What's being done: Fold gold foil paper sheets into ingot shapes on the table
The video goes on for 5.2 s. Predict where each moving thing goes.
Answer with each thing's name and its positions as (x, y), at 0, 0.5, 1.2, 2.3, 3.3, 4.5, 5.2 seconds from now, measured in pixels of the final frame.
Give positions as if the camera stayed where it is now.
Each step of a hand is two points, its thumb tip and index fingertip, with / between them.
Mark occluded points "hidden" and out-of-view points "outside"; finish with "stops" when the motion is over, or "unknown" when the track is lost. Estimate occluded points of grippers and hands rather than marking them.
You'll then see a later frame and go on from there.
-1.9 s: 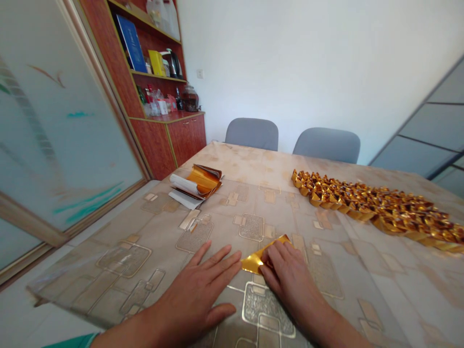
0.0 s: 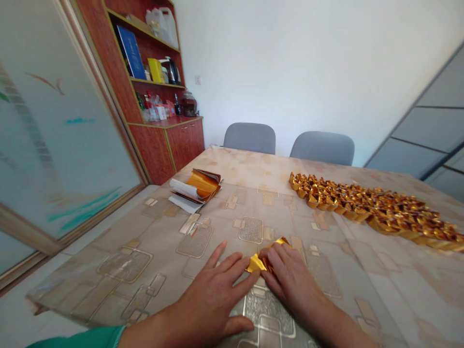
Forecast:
folded gold foil paper sheet: (261, 259) (260, 257) (258, 249) (271, 256) (263, 273) (256, 265) (258, 260)
left hand: (248, 331)/(261, 275) (242, 301)/(249, 264) (246, 298)/(256, 255) (249, 312)/(260, 265) (257, 255)/(266, 260) (240, 279)/(239, 284) (254, 312)/(259, 284)
right hand: (263, 271)/(258, 264) (262, 271)/(258, 264) (260, 264)/(257, 254) (284, 254)/(280, 245) (274, 281)/(267, 288) (266, 272)/(268, 279) (264, 271)/(265, 279)

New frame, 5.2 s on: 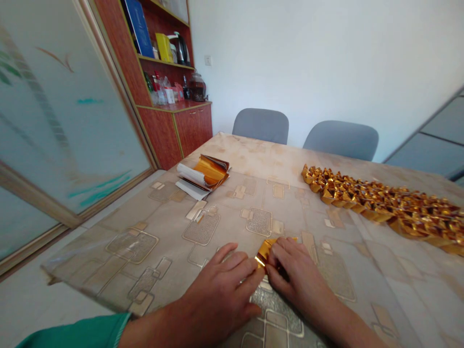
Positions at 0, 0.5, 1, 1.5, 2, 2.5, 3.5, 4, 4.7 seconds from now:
folded gold foil paper sheet: (265, 252) (267, 257) (268, 254) (269, 259) (271, 257) (272, 258) (272, 271) (269, 267) (277, 269)
left hand: (260, 305)/(266, 277) (240, 342)/(263, 277) (261, 283)/(256, 282) (263, 274)/(265, 263) (260, 272)/(272, 252) (259, 268)/(271, 242) (260, 287)/(266, 278) (256, 290)/(260, 268) (263, 282)/(277, 274)
right hand: (271, 264)/(273, 272) (273, 265)/(273, 269) (274, 266)/(270, 274) (277, 266)/(269, 250) (279, 265)/(283, 250) (285, 246)/(285, 250) (272, 294)/(269, 270) (273, 283)/(269, 259) (288, 278)/(281, 273)

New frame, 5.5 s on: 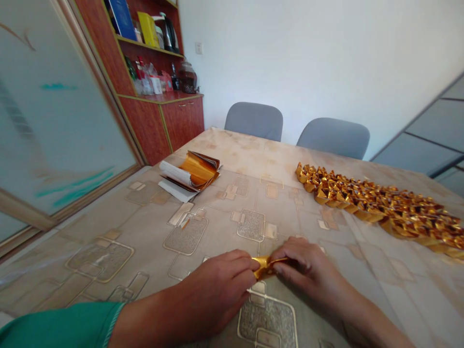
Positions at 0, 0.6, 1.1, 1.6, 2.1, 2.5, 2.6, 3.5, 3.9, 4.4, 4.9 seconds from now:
folded gold foil paper sheet: (264, 268) (266, 264) (264, 266) (265, 265) (264, 264) (258, 266) (259, 264) (263, 262) (275, 255) (275, 244) (275, 258)
left hand: (252, 292)/(265, 290) (251, 295)/(273, 283) (248, 297)/(270, 287) (248, 294)/(264, 285) (231, 319)/(265, 282) (244, 315)/(259, 289) (256, 283)/(253, 281) (263, 262)/(262, 259) (266, 254)/(261, 262) (270, 239)/(262, 247) (279, 255)/(268, 255)
right hand: (273, 264)/(271, 271) (273, 258)/(273, 265) (273, 259)/(274, 262) (270, 260)/(271, 265) (264, 266)/(270, 262) (268, 256)/(269, 261) (268, 254)/(269, 260) (269, 254)/(271, 262) (289, 249)/(290, 255) (291, 254)/(279, 261) (289, 255)/(280, 259)

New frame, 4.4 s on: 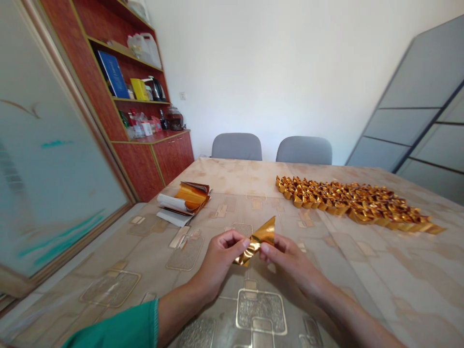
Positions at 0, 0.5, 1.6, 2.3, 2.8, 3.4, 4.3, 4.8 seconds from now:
folded gold foil paper sheet: (255, 243) (256, 253) (250, 244) (256, 259) (259, 259) (255, 248) (252, 241) (251, 241)
left hand: (251, 240)/(248, 249) (259, 250)/(253, 254) (248, 243)/(244, 241) (253, 257)/(253, 252) (258, 256)/(259, 251) (256, 249)/(253, 246) (257, 249)/(255, 244) (256, 247)/(255, 241)
right hand: (264, 245)/(261, 255) (263, 246)/(261, 254) (262, 257)/(251, 238) (265, 268)/(253, 265) (267, 277)/(257, 274) (264, 271)/(260, 266) (262, 247)/(268, 259) (261, 255)/(263, 257)

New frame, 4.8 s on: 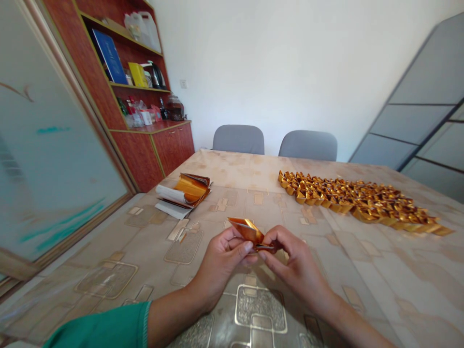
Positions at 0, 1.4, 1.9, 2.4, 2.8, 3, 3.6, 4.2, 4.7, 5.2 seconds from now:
folded gold foil paper sheet: (253, 237) (253, 236) (250, 235) (248, 235) (252, 237) (252, 238) (251, 237) (253, 242) (264, 245) (263, 267)
left hand: (258, 243)/(256, 236) (260, 244)/(255, 240) (252, 238)/(252, 234) (253, 237)/(250, 236) (256, 241)/(257, 239) (259, 243)/(257, 238) (255, 239)/(252, 239) (254, 245)/(244, 241) (261, 250)/(258, 246) (266, 255)/(255, 258)
right hand: (262, 251)/(264, 254) (260, 244)/(267, 253) (260, 246)/(266, 250) (263, 241)/(267, 253) (261, 240)/(266, 251) (260, 242)/(267, 253) (259, 246)/(267, 258) (270, 255)/(258, 240) (263, 243)/(265, 250) (264, 238)/(269, 255)

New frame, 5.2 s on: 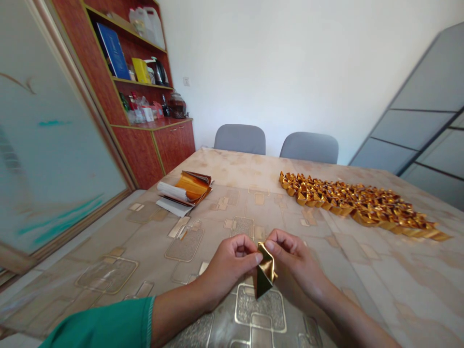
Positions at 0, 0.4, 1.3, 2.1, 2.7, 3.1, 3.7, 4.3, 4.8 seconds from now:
folded gold foil paper sheet: (265, 267) (256, 253) (257, 249) (258, 244) (254, 244) (255, 237) stops
left hand: (267, 255)/(256, 258) (253, 238)/(246, 241) (257, 244)/(246, 241) (253, 238)/(242, 237) (254, 240)/(244, 238) (258, 242)/(247, 241) (261, 246)/(252, 246) (257, 241)/(248, 239) (256, 240)/(251, 238)
right hand: (266, 238)/(271, 256) (267, 256)/(255, 236) (265, 271)/(253, 265) (269, 252)/(259, 255) (263, 256)/(257, 261) (261, 245)/(269, 253) (261, 245)/(268, 254) (262, 243)/(267, 247) (263, 241)/(269, 251)

